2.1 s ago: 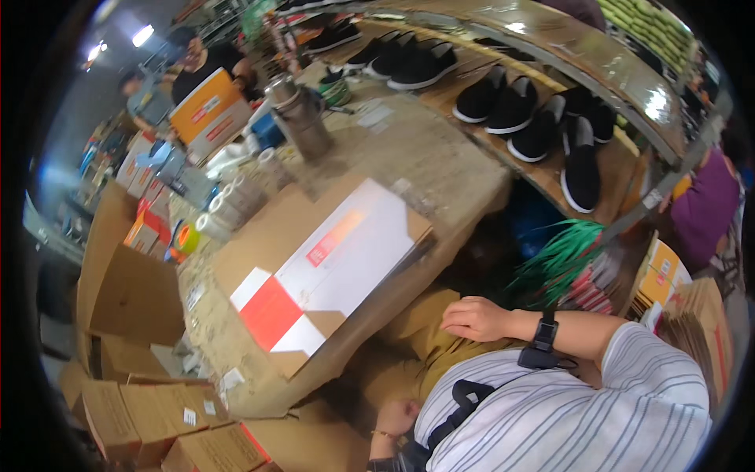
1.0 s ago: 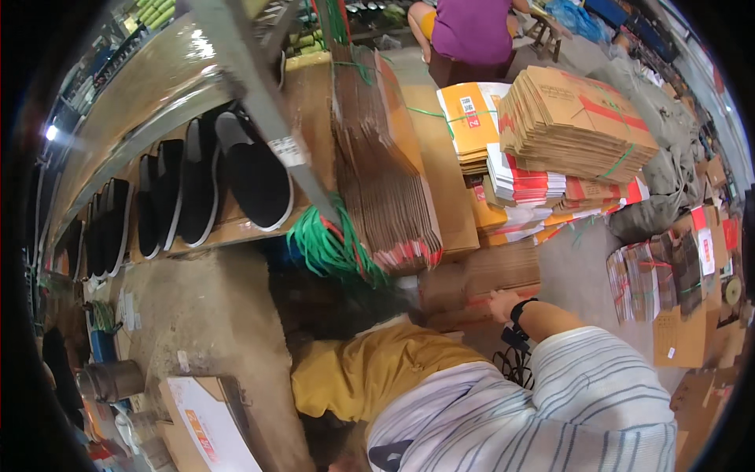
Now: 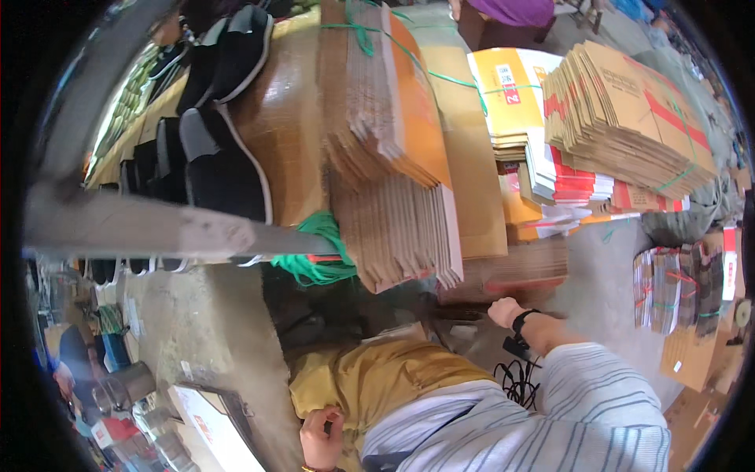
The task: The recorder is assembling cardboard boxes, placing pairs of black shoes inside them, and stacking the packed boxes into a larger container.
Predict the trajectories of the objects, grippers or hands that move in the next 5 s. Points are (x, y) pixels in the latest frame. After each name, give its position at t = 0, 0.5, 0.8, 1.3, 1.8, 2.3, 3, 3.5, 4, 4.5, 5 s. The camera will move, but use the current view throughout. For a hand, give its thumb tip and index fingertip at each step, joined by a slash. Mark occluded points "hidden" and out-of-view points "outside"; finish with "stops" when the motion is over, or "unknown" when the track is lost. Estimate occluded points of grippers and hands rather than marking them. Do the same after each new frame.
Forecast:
stack of flat brown box blanks: (472, 312) (424, 350) outside hidden (220, 456) outside hidden hidden hidden hidden hidden
brown shoebox with red stripe: hidden hidden hidden hidden (216, 464) outside outside hidden outside outside outside
left hand: (337, 418)/(335, 411) (333, 431)/(327, 423) (307, 405)/(270, 379) outside outside outside outside outside outside outside outside
right hand: (495, 316)/(498, 316) (493, 345)/(503, 326) unknown

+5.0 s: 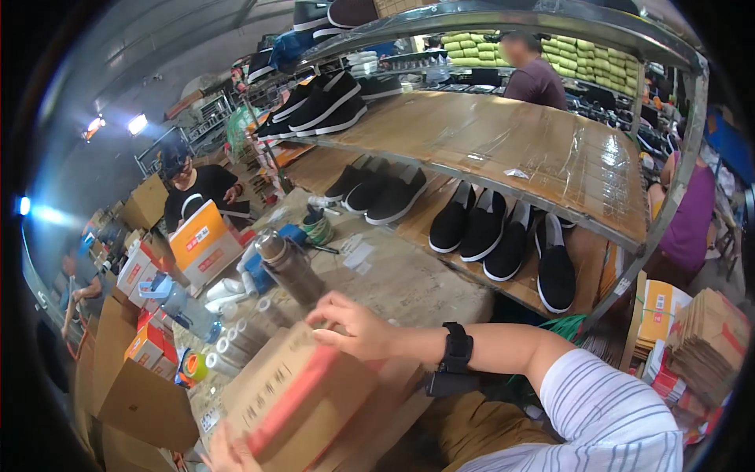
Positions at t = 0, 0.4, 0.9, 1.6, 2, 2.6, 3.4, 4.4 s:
brown shoebox with red stripe: (301, 399) (320, 398) (317, 401) (236, 425) (236, 425) (271, 393) (289, 409) hidden
pair of black slip-on shoes: (468, 222) (460, 225) (433, 258) (378, 355) (272, 376) (304, 395) hidden hidden
left hand: (244, 436)/(223, 419) (290, 433)/(261, 411) (286, 441)/(258, 414) (366, 423)/(337, 402) (311, 436)/(308, 420) (274, 425)/(223, 419) (323, 440)/(278, 401) unknown
right hand: (319, 341)/(312, 322) (444, 217)/(453, 203) (442, 241)/(433, 247) (412, 349)/(394, 356) (309, 371)/(302, 363) (338, 337)/(330, 307) (353, 381)/(304, 356) (328, 375)/(315, 361)

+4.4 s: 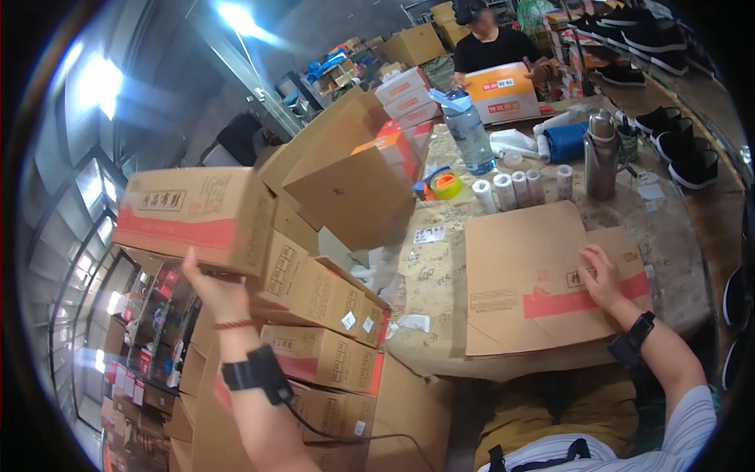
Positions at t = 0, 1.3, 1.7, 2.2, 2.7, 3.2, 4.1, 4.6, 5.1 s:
brown shoebox with red stripe: (189, 218) (226, 244) stops
brown shoebox with red stripe: (543, 280) (547, 284) (556, 276) (538, 242) (541, 248) (550, 267) (564, 289) (545, 245) (545, 240)
pair of black slip-on shoes: (734, 324) (734, 324) (734, 324) (734, 324) (734, 324) (734, 324) (738, 313) (700, 280) (634, 250)
left hand: (188, 251)/(197, 235) (477, 342)/(454, 310) (464, 327)/(447, 290) (466, 232)/(462, 225) (495, 262)/(466, 222) (503, 261)/(486, 220) (523, 290)/(511, 257) (536, 311)/(535, 285) (562, 296)/(559, 263)
right hand: (579, 271)/(579, 251) (614, 336)/(631, 289) (653, 286)/(648, 245) (567, 246)/(565, 244) (601, 203)/(601, 176) (607, 228)/(612, 198) (741, 288)/(744, 293) (711, 276)/(705, 267) (666, 271)/(653, 263)

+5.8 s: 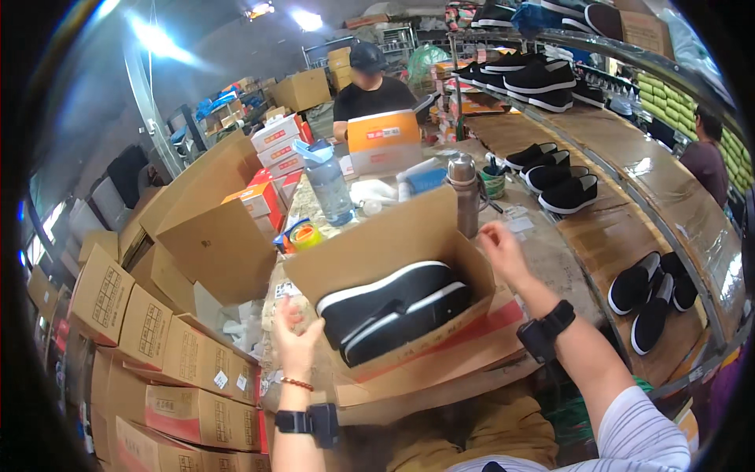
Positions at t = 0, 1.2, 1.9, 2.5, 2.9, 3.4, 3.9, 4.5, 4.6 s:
brown shoebox with red stripe: (389, 289) (412, 312) (404, 319) (294, 384) hidden (128, 458) (128, 454) hidden hidden
brown shoebox with red stripe: hidden hidden hidden (399, 328) (399, 328) (399, 328) (399, 328) (413, 329) (417, 328)
left hand: (328, 325)/(304, 303) (336, 341)/(327, 320) (397, 365)/(382, 313) (407, 433)/(368, 405) unknown
right hand: (474, 239)/(473, 234) (474, 260)/(478, 242) (450, 325)/(425, 284) (447, 396)/(416, 354) (432, 303)/(424, 294) (450, 299)/(449, 296) (445, 309)/(445, 306) (499, 313)/(502, 303) (512, 329)/(519, 312)

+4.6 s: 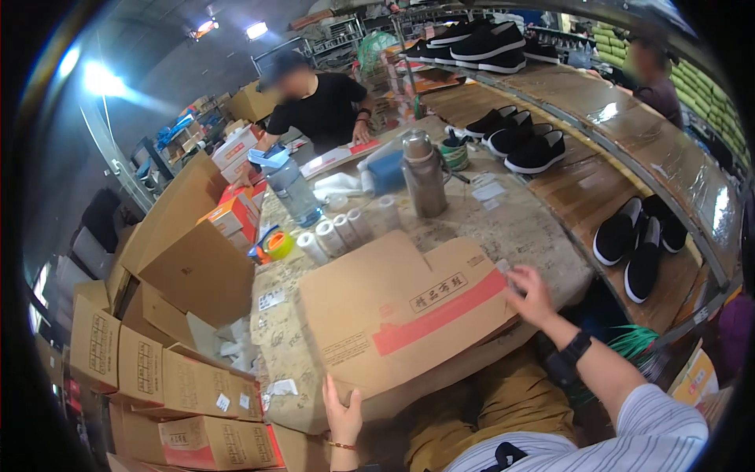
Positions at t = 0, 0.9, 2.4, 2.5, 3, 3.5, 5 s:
brown shoebox with red stripe: (401, 313) (399, 305) (403, 299) (403, 292) (432, 322) (428, 323) (371, 273)
pair of black slip-on shoes: (631, 245) (631, 245) (631, 245) (631, 245) (628, 241) (588, 251) (393, 302)
left hand: (354, 394)/(327, 375) (293, 348)/(285, 321) (358, 311)/(333, 272) (346, 301)/(315, 267) (380, 318)/(365, 309) (378, 323)/(366, 302) (349, 339)/(351, 331)
right hand: (499, 297)/(503, 279) (499, 239)/(488, 201) (444, 257)/(448, 222) (450, 246)/(456, 216) (598, 222)/(606, 213) (599, 235)/(590, 232) (433, 270)/(429, 265)

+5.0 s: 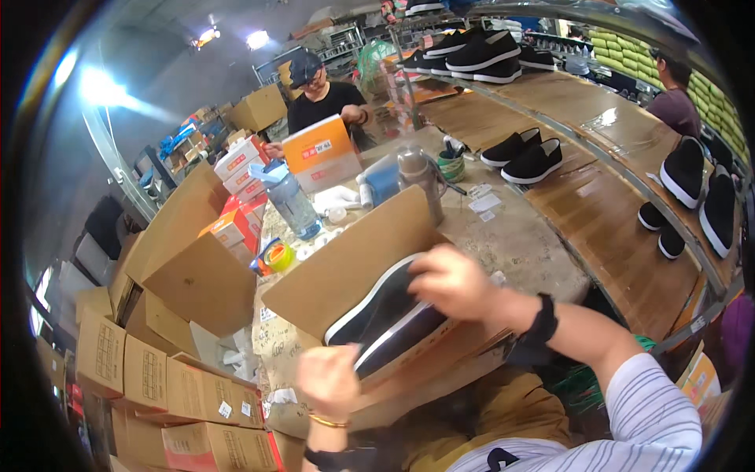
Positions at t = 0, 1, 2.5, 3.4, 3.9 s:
brown shoebox with red stripe: (366, 289) (394, 320) (218, 459) (163, 453) (163, 453)
left hand: (345, 351)/(347, 345) (391, 363)/(366, 309) outside/(280, 467) (263, 464)/(263, 459) (255, 431)/(243, 422)
right hand: (426, 285)/(421, 280) (458, 325)/(408, 282) (408, 301)/(400, 294) (409, 316)/(405, 316) (413, 314)/(410, 314)

